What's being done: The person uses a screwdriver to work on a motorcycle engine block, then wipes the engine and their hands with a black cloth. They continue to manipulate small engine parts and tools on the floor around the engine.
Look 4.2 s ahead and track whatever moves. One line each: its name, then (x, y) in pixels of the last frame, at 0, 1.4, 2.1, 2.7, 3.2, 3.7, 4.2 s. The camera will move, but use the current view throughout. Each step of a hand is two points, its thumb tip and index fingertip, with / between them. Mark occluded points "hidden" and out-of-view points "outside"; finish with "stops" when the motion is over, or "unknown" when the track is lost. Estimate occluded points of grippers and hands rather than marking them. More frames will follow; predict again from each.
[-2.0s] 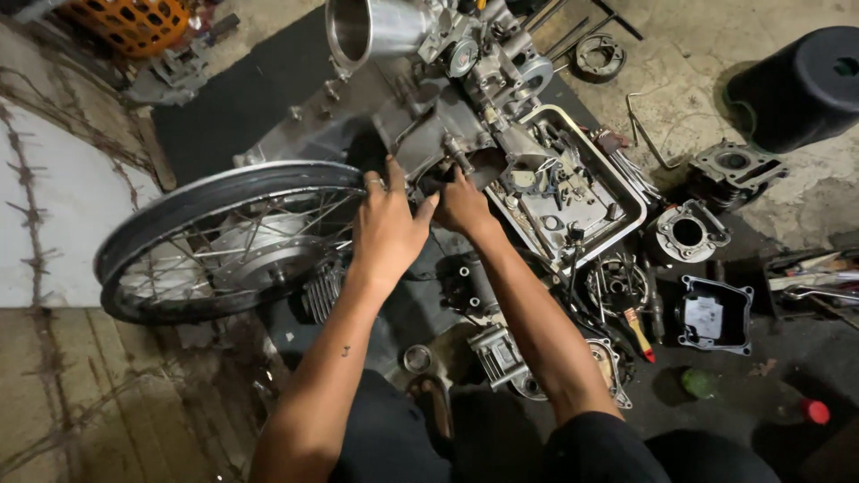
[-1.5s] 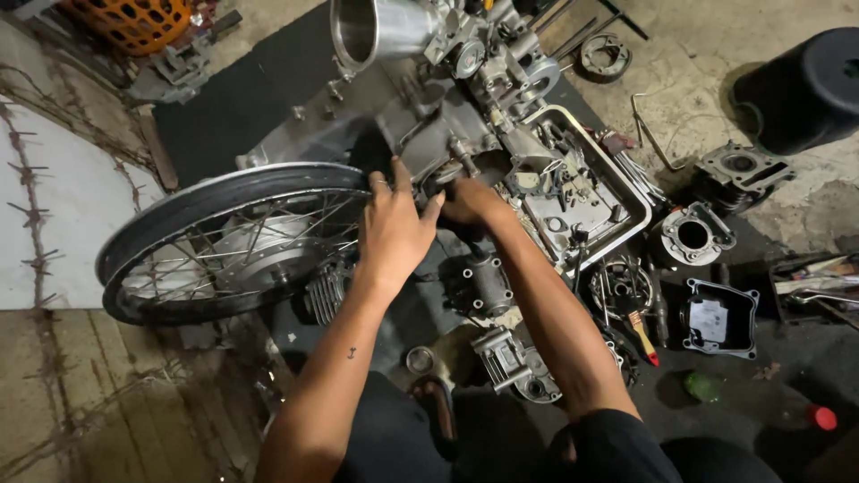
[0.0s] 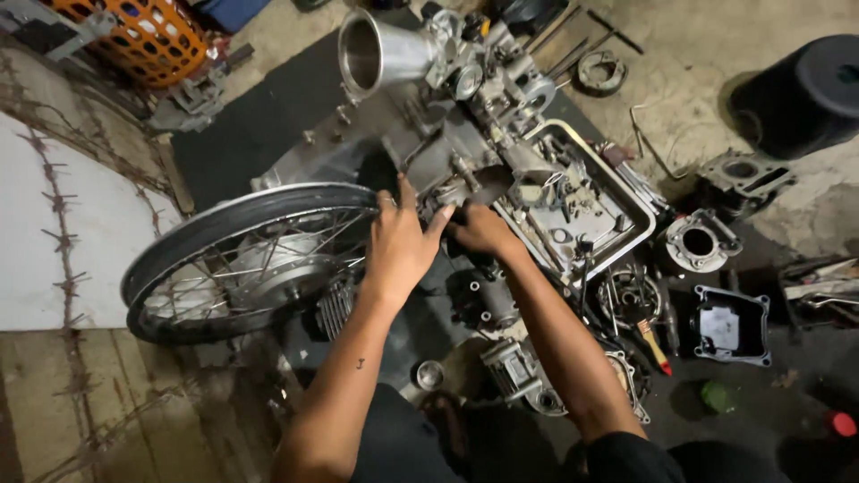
black cloth: (460, 237) (460, 247) (463, 214) (470, 214) (471, 209) (482, 221) (474, 205)
right hand: (457, 227)/(464, 224) (444, 224)/(438, 203) (475, 217)/(470, 212) (486, 212)/(483, 220) (490, 207)/(488, 198) (495, 199)/(506, 183) (496, 204)/(496, 200)

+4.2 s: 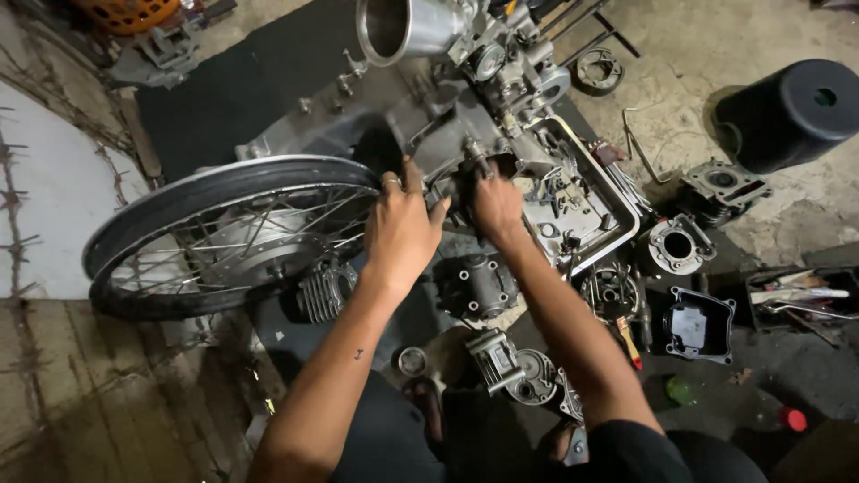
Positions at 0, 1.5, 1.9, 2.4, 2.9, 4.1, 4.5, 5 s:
black cloth: (464, 192) (458, 198) (460, 193) (450, 193) (452, 190) (439, 202) (438, 193) (447, 185)
right hand: (486, 192)/(486, 189) (473, 198)/(474, 202) (480, 196)/(481, 188) (460, 200)/(470, 186) (461, 168)/(469, 170) (428, 193)/(434, 188) (444, 207)/(445, 188) (460, 183)/(473, 155)

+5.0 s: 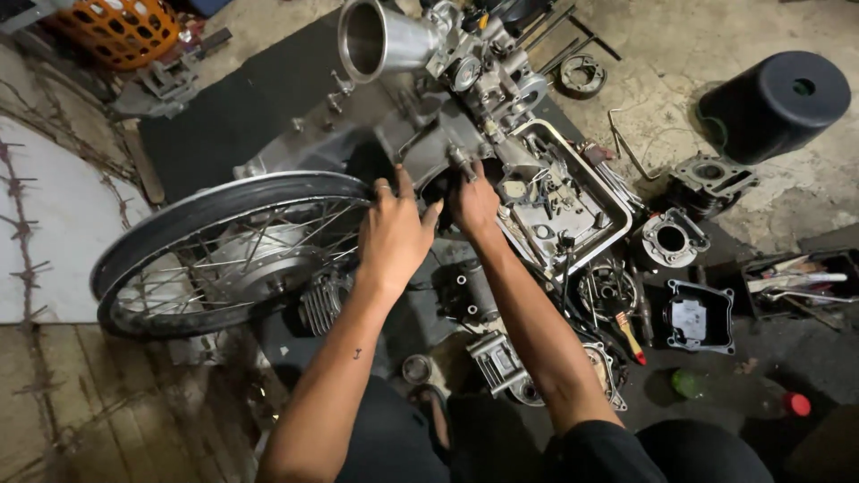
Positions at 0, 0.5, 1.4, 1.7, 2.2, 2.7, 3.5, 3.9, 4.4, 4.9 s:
black cloth: (442, 192) (438, 193) (437, 193) (444, 193) (439, 192) (447, 197) (440, 234) (450, 200) (438, 195) (453, 202)
right hand: (455, 189)/(466, 161) (436, 186)/(441, 189) (439, 177)/(431, 179) (454, 184)/(454, 178) (447, 182)/(443, 173) (469, 196)/(473, 169) (438, 207)/(432, 201) (481, 196)/(473, 182) (453, 203)/(451, 189) (472, 200)/(471, 194)

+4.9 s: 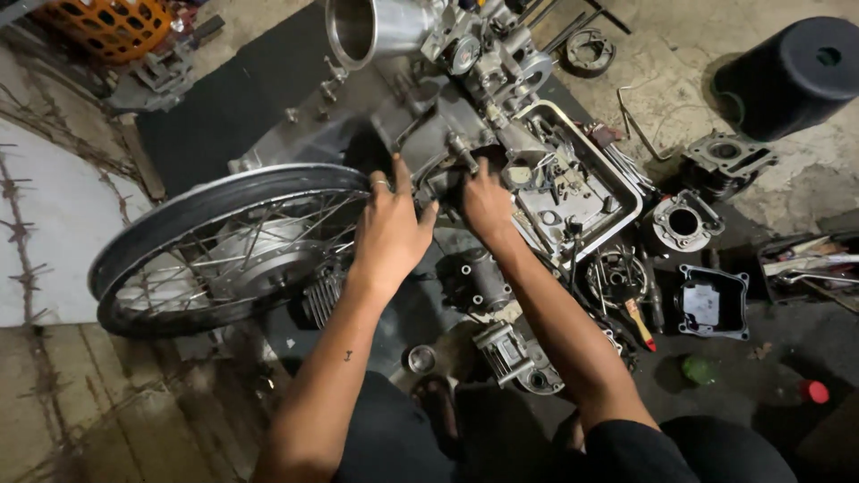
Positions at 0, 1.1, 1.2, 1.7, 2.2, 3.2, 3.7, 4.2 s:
black cloth: (454, 192) (690, 275) (717, 277) (696, 306) (725, 304) stops
paintbrush with red-tipped handle: (639, 322) (639, 322) (639, 322) (639, 322) (642, 329) (687, 383) stops
clear plastic bottle with red cap: (756, 381) (756, 381) (756, 381) (756, 381) (756, 381) (756, 381) (796, 374) (665, 343)
left hand: (432, 209)/(397, 161) (535, 270)/(529, 213) (557, 323)/(561, 273) (556, 373)/(563, 332) (565, 371)/(565, 330) (557, 372)/(558, 334) (559, 373)/(561, 335) (560, 365)/(560, 328)
right hand: (474, 189)/(473, 182) (668, 262)/(666, 254) (711, 266)/(711, 260) (715, 304)/(724, 291) (625, 332)/(643, 305) (694, 396)/(733, 414) (739, 367)/(795, 372) (642, 347)/(654, 322)

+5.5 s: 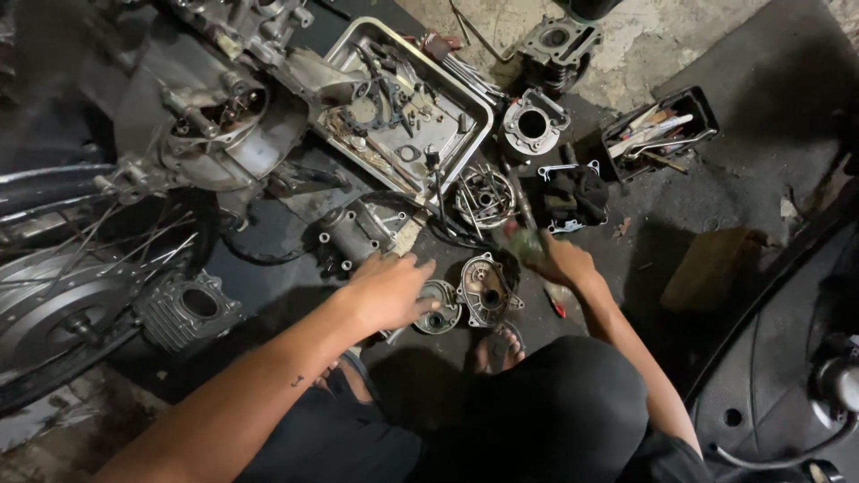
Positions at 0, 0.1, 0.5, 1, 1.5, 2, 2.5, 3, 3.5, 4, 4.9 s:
black cloth: (576, 195) (576, 195) (576, 195) (576, 195) (576, 195) (576, 195) (576, 195) (576, 195) (576, 195) (566, 188) (510, 203)
clear plastic bottle with red cap: (537, 256) (547, 264) (635, 261) (636, 250) stops
long thin metal bolt: hidden hidden hidden hidden hidden hidden hidden hidden (490, 218) (458, 213) hidden
left hand: (435, 305)/(430, 264) (433, 304)/(430, 264) (432, 307)/(427, 272) (434, 307)/(428, 273) (435, 305)/(428, 269) (437, 302)/(429, 268) (430, 295)/(418, 269) (401, 299)/(392, 270) (475, 215)/(452, 232) (470, 224)/(471, 226) (492, 216)/(499, 205)
right hand: (527, 259)/(543, 235) (534, 266)/(551, 243) (611, 258)/(643, 249) (611, 254)/(649, 248) (610, 261)/(655, 256) (542, 270)/(544, 265) (480, 245)/(491, 226) (487, 222)/(491, 209) (492, 226)/(496, 210) (573, 201)/(578, 183) (514, 192)/(521, 173)

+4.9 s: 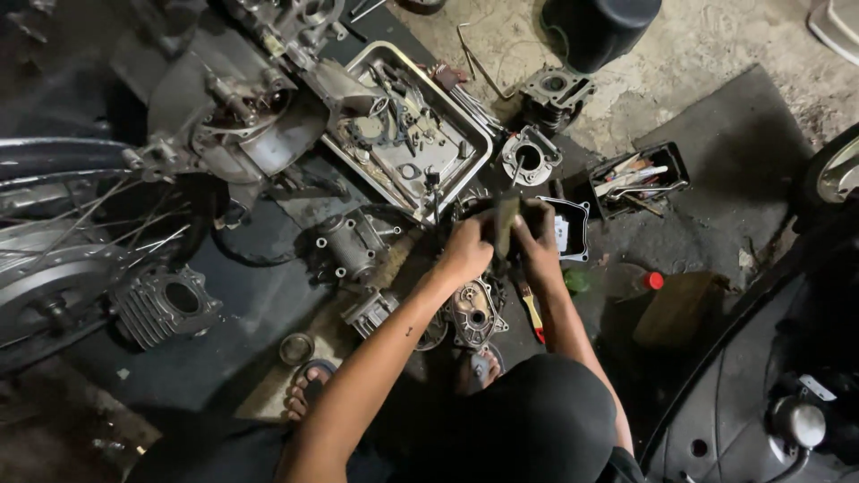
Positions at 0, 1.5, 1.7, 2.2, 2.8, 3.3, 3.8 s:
black cloth: (510, 228) (545, 169) (558, 152) (508, 81) (447, 101) (467, 124) (451, 147)
long thin metal bolt: hidden (542, 214) (549, 195) (502, 153) (454, 160) (451, 192) (399, 159)
left hand: (490, 240)/(497, 231) (540, 227)/(537, 213) (540, 220)/(535, 205) (498, 187)/(489, 160) (459, 191)/(458, 182) (457, 203)/(459, 189) (407, 149)/(398, 137)
right hand: (513, 219)/(520, 204) (566, 177)/(555, 174) (574, 153)/(563, 157) (530, 59)/(519, 65) (468, 89)/(454, 89) (488, 105)/(481, 116) (467, 145)/(463, 138)

